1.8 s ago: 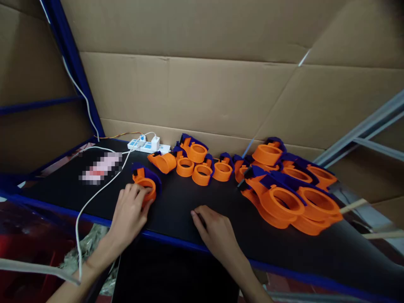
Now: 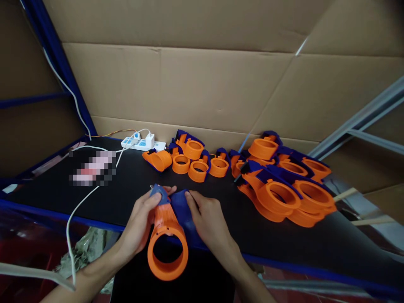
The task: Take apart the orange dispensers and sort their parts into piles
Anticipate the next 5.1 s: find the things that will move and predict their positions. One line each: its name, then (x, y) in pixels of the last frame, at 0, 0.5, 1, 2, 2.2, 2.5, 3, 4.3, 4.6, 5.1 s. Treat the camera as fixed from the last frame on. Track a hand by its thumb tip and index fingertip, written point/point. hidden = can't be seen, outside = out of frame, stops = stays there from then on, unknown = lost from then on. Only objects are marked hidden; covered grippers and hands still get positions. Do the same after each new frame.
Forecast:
orange tape dispenser body: (167, 242) (138, 227) (153, 243) (156, 238) (160, 251) (161, 261) (164, 267) (178, 263) (178, 264) (167, 240)
long blue plastic cover: (184, 215) (157, 194) (156, 194) (152, 192) stops
small blue end cap: (160, 194) (128, 187) (157, 194) (197, 184) (188, 195) (188, 200) stops
serrated metal blade: hidden hidden (144, 186) (141, 188) (152, 192) (164, 201) (185, 211) (211, 212) stops
black roller: hidden hidden hidden (146, 193) (157, 197) (167, 207) (173, 216) (207, 205) (206, 205) (206, 186)
left hand: (160, 191)/(170, 188) (125, 184)/(144, 178) (147, 192)/(152, 196) (151, 192)/(156, 196) (156, 194)/(163, 194) (169, 204)/(174, 207) (177, 215)/(181, 213) (186, 212)/(188, 210) (185, 212)/(187, 210) (151, 188)/(160, 181)
right hand: (189, 193)/(184, 199) (163, 190)/(165, 175) (161, 202)/(156, 180) (200, 195)/(190, 180) (193, 193)/(187, 187) (194, 192)/(190, 188) (198, 211)/(195, 213) (214, 207)/(206, 201) (213, 207)/(206, 198) (176, 294)/(173, 210)

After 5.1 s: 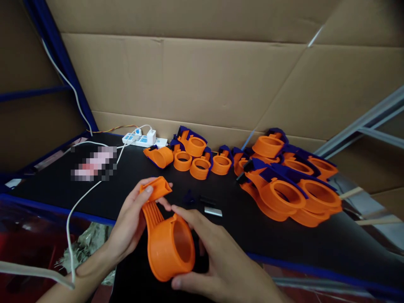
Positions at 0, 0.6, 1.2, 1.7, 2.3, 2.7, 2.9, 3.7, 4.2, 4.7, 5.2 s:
orange tape dispenser body: (167, 239) (137, 167) (137, 161) stops
orange tape dispenser body: (160, 157) (160, 157) (160, 156) (165, 148) (159, 251) (166, 265) (170, 266) (169, 253) (132, 224) (135, 229) (153, 235)
long blue plastic cover: hidden hidden hidden hidden hidden hidden hidden (174, 212) (169, 194) (155, 187) (155, 186)
small blue end cap: hidden hidden hidden hidden (163, 190) (171, 208) (169, 213) (159, 206) (94, 190) (115, 184) (154, 183)
serrated metal blade: hidden hidden hidden hidden (149, 178) (157, 197) (154, 202) (142, 199) (142, 192) (141, 185) (140, 178)
left hand: (152, 185)/(160, 177) (138, 165)/(140, 158) (136, 158)/(132, 148) (137, 162)/(141, 156) (147, 190)/(155, 188) (163, 213)/(160, 200) (161, 220)/(153, 202) (154, 212)/(149, 195) (86, 202)/(113, 185) (111, 194)/(130, 183) (145, 183)/(152, 190)
right hand: (176, 292)/(174, 208) (159, 194)/(153, 164) (164, 162)/(165, 148) (162, 155)/(170, 140) (185, 223)/(182, 202) (184, 227)/(178, 209) (183, 228)/(176, 209) (177, 204)/(169, 199) (169, 174)/(170, 172) (163, 175)/(167, 172) (158, 194)/(153, 173)

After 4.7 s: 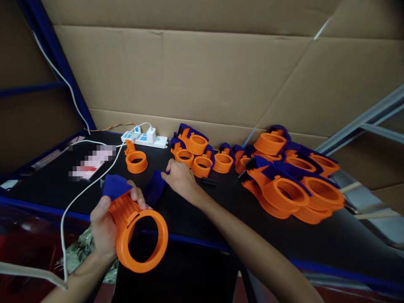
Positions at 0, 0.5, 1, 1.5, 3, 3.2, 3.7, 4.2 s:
orange tape dispenser body: (137, 232) (155, 237) (170, 242) (159, 248) (153, 253) (155, 255) (168, 259) (168, 258)
small blue end cap: (115, 186) (155, 183) (165, 184) (189, 189) (185, 196) stops
serrated metal blade: (142, 186) (141, 179) (152, 183) (155, 188) (212, 210) (216, 211) stops
black roller: hidden hidden (154, 188) (158, 193) (163, 200) (166, 202) (212, 200) (211, 188)
left hand: (110, 196)/(130, 184) (146, 184)/(153, 190) (156, 186)/(158, 193) (160, 190)/(165, 198) (166, 196)/(167, 197) (170, 199)/(169, 200) (179, 202)/(177, 203) (172, 198)/(174, 201)
right hand: (164, 174)/(167, 171) (160, 195)/(154, 173) (181, 189)/(173, 183) (187, 187)/(183, 183) (219, 210)/(217, 213) (215, 206)/(210, 205) (211, 207)/(206, 198) (211, 194)/(206, 187)

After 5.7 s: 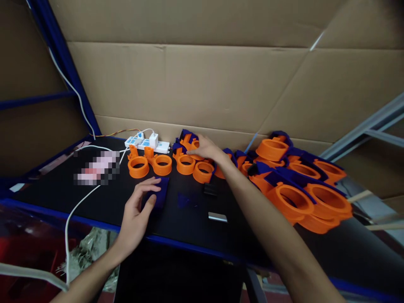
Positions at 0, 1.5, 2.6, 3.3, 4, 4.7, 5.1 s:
orange tape dispenser body: (196, 148) (183, 251) (136, 248) (156, 236) (175, 251) (160, 246) (158, 267)
small blue end cap: hidden (170, 205) (114, 192) (140, 190) (167, 192) (197, 171) (187, 191)
serrated metal blade: hidden hidden hidden hidden (155, 190) (142, 185) (156, 199)
black roller: hidden hidden hidden hidden hidden (148, 188) (159, 204)
left hand: (156, 193)/(161, 191) (170, 208)/(174, 194) (109, 188)/(137, 180) (131, 184)/(149, 182) (161, 192)/(164, 205) (148, 187)/(158, 193) (161, 200)/(168, 202)
right hand: (188, 152)/(196, 134) (188, 218)/(179, 203) (167, 174)/(167, 168) (172, 172)/(162, 165) (177, 202)/(170, 189) (201, 173)/(196, 170) (192, 188)/(187, 187)

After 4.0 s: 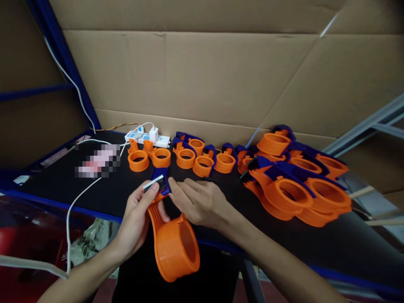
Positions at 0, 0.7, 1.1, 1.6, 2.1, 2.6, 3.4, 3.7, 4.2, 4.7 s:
orange tape dispenser body: (173, 240) (157, 233) (154, 252) (160, 262) (165, 262) (169, 264) (164, 258) (166, 234) (170, 141) (166, 154)
small blue end cap: (165, 184) (196, 164) (186, 185) (185, 193) stops
serrated metal blade: (153, 181) (140, 176) (154, 190) (172, 207) (213, 209) stops
black roller: hidden (147, 180) (158, 195) (173, 214) (174, 211) (181, 214) (210, 193) stops
left hand: (159, 184)/(162, 197) (147, 179)/(157, 185) (160, 192)/(167, 194) (182, 215)/(181, 211) (181, 209)/(181, 207) (187, 215)/(187, 211) (173, 202)/(178, 203) (149, 185)/(156, 180) (139, 178)/(140, 170) (146, 178)/(149, 174)
right hand: (176, 194)/(169, 182) (200, 166)/(196, 164) (191, 182)/(186, 181) (187, 212)/(184, 212) (220, 208)/(217, 211) (203, 224)/(194, 209) (212, 202)/(206, 196) (172, 277)/(163, 212) (174, 149)/(171, 132) (168, 147)/(167, 139)

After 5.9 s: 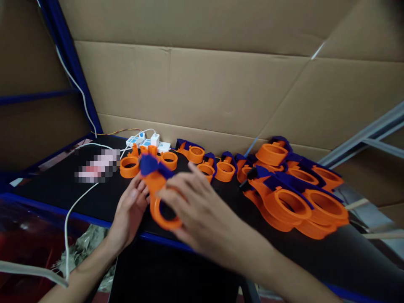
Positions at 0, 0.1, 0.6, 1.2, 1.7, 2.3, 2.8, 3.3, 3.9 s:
orange tape dispenser body: (164, 200) (150, 240) (162, 259) (167, 251) (168, 245) (158, 244) (142, 213) (159, 238) (167, 248)
long blue plastic cover: hidden hidden hidden hidden hidden (176, 206) (161, 186) (161, 184) (160, 180)
small blue end cap: (149, 164) (146, 187) (159, 203) (158, 200) (159, 199) (137, 193) (124, 179) (159, 184) (187, 186)
serrated metal blade: hidden hidden hidden hidden hidden hidden hidden (145, 183) (153, 190)
left hand: (137, 185)/(147, 171) (138, 190)/(152, 178) (161, 206)/(163, 188) (159, 203)/(161, 188) (161, 201)/(163, 187) (139, 193)/(152, 180) (113, 178)/(134, 174) (150, 186)/(152, 190) (158, 191)/(168, 193)
right hand: (173, 217)/(159, 198) (162, 271)/(148, 236) (175, 217)/(168, 203) (177, 213)/(169, 204) (177, 208)/(171, 198) (176, 184)/(172, 181) (163, 171)/(163, 165) (158, 199)/(157, 184) (191, 185)/(186, 182)

